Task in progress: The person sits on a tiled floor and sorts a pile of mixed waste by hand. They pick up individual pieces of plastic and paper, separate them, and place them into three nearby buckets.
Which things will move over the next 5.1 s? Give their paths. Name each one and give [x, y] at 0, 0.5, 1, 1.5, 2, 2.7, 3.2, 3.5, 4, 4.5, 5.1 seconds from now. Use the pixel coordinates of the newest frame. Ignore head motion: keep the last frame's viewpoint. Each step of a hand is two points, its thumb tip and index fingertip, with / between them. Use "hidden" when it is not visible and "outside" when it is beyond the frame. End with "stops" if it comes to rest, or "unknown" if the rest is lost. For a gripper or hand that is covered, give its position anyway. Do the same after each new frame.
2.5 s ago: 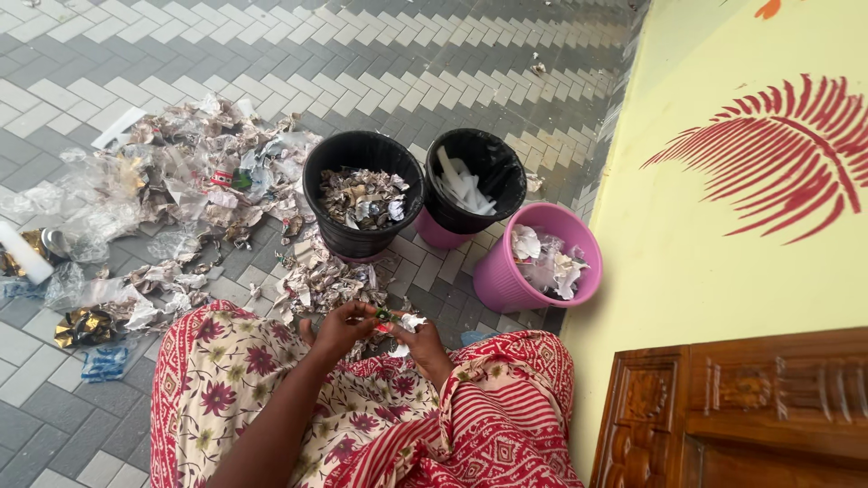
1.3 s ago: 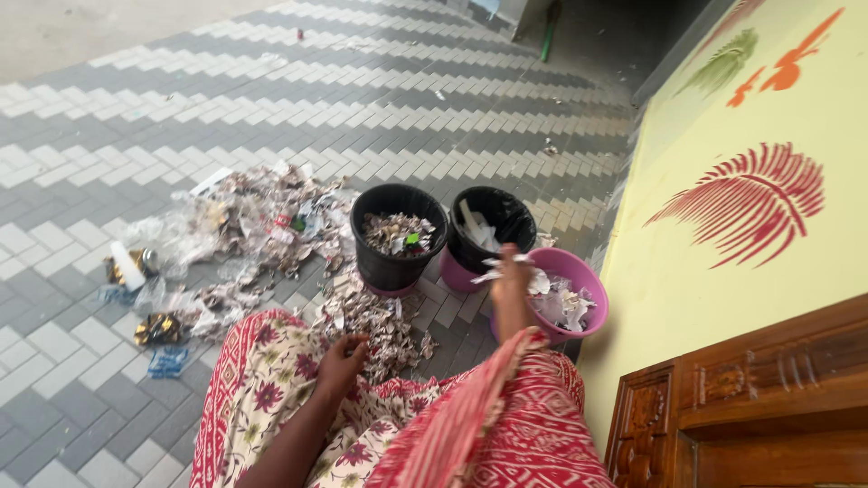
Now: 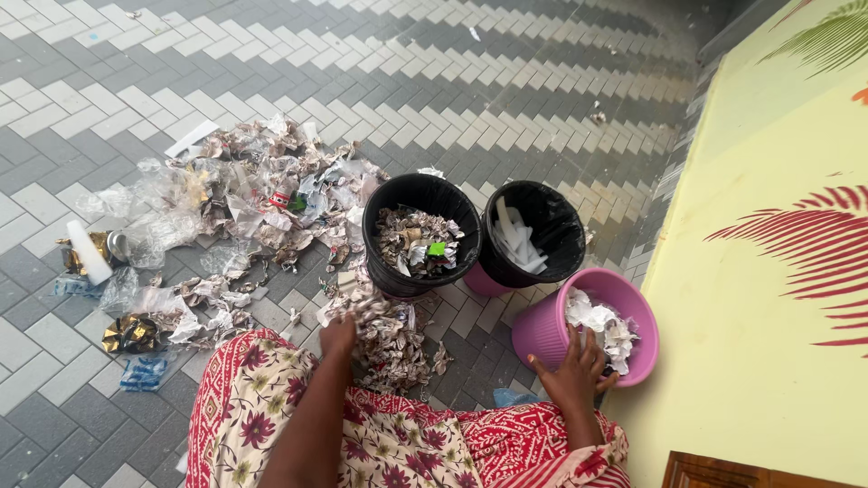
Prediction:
crumpled newspaper piece: hidden hidden hidden hidden hidden [414, 360] [418, 375] [409, 384] [405, 383] [414, 390] [417, 395]
left hand: [351, 313]/[341, 313] [351, 267]/[359, 242] [372, 316]/[379, 289] [413, 425]/[395, 419] [401, 365]/[390, 345] [385, 393]/[384, 385] [401, 381]/[401, 359] [399, 400]/[397, 367] [380, 377]/[382, 373] [395, 387]/[403, 378] [406, 403]/[403, 400]
right hand: [531, 360]/[573, 328] [529, 363]/[572, 328] [531, 363]/[573, 330] [531, 353]/[573, 321] [533, 354]/[573, 321] [414, 366]/[413, 353] [430, 377]/[422, 374] [423, 382]/[421, 371] [419, 386]/[412, 372] [408, 391]/[400, 377] [431, 375]/[416, 385]

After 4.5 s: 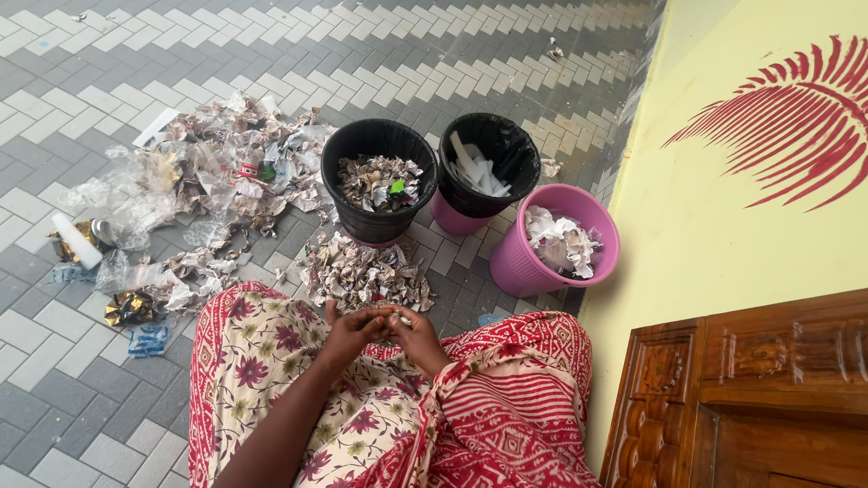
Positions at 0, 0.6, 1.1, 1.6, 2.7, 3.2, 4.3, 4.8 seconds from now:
crumpled newspaper piece: [397, 320] [401, 323] [388, 333] [405, 325] [400, 323] [394, 313] [384, 297] [408, 321]
left hand: [379, 318]/[387, 311] [391, 329]/[388, 329] [393, 340]/[379, 322] [401, 334]/[400, 313] [401, 329]/[401, 313] [397, 328]/[395, 332] [333, 287]/[336, 283] [392, 318]/[395, 309]
right hand: [392, 320]/[383, 311] [412, 305]/[399, 315] [392, 326]/[380, 324] [418, 311]/[418, 329] [397, 322]/[402, 303] [383, 330]/[386, 295] [383, 300]/[387, 289] [407, 323]/[411, 311]

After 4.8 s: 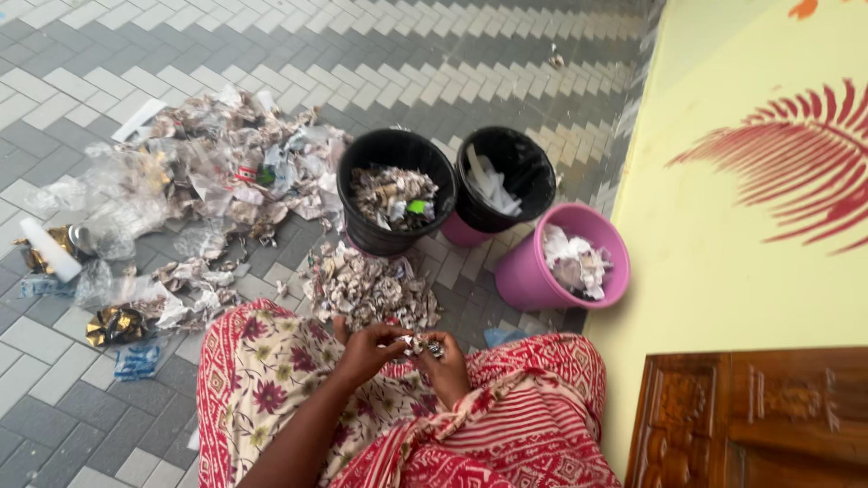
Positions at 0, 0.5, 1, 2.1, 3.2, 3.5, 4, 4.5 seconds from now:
crumpled newspaper piece: [420, 346] [415, 358] [425, 351] [409, 350] [422, 201] hidden hidden hidden
crumpled newspaper piece: hidden hidden hidden hidden hidden hidden [388, 316] [404, 356]
left hand: [406, 343]/[408, 333] [410, 359]/[413, 347] [413, 368]/[410, 341] [408, 361]/[411, 336] [355, 317]/[336, 298] [360, 311]/[342, 291] [363, 318]/[361, 306] [402, 336]/[412, 335]
right hand: [418, 348]/[422, 334] [419, 347]/[406, 334] [440, 344]/[430, 340] [410, 351]/[401, 343] [424, 205]/[438, 186] [398, 293]/[399, 277] [395, 318]/[391, 315] [408, 359]/[401, 352]

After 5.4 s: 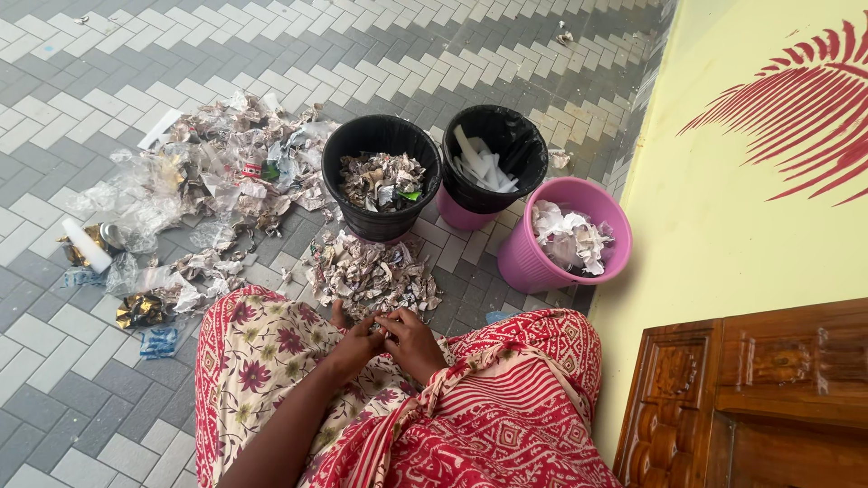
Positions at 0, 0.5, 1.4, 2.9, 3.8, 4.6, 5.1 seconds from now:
crumpled newspaper piece: [381, 329] [390, 324] [386, 333] [429, 190] hidden hidden hidden
left hand: [381, 332]/[379, 316] [384, 328]/[388, 319] [389, 324]/[385, 337] [346, 300]/[345, 295] [353, 299]/[353, 294] [392, 326]/[400, 316] [386, 330]/[390, 330]
right hand: [387, 342]/[378, 318] [402, 323]/[398, 315] [393, 333]/[386, 316] [424, 192]/[437, 169] [408, 339]/[390, 324] [412, 324]/[406, 315] [407, 328]/[401, 319]

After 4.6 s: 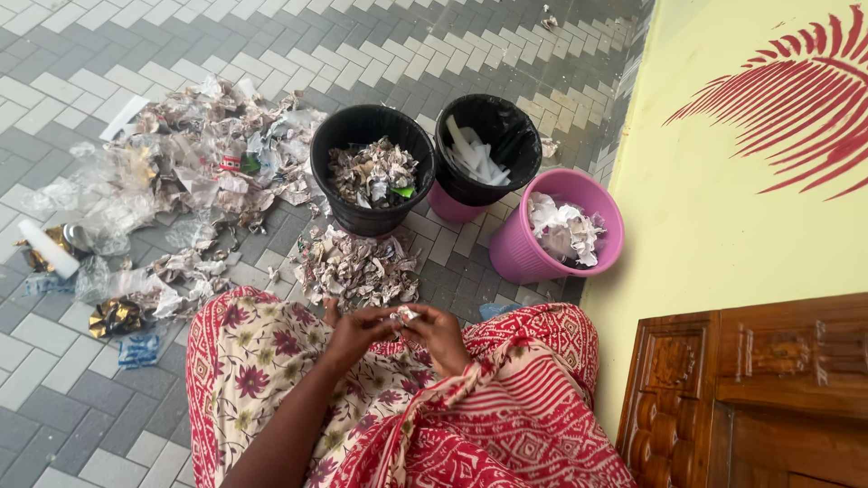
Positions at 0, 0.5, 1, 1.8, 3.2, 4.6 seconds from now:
crumpled newspaper piece: [403, 316] [399, 328] [386, 335] [398, 331] [402, 323] [390, 330]
left hand: [390, 323]/[397, 313] [384, 328]/[388, 328] [393, 341]/[389, 331] [391, 334]/[388, 302] [387, 330]/[383, 331] [380, 319]/[384, 312]
right hand: [410, 320]/[404, 312] [405, 325]/[398, 315] [394, 330]/[383, 321] [399, 326]/[392, 322] [404, 320]/[399, 313] [398, 324]/[391, 320]

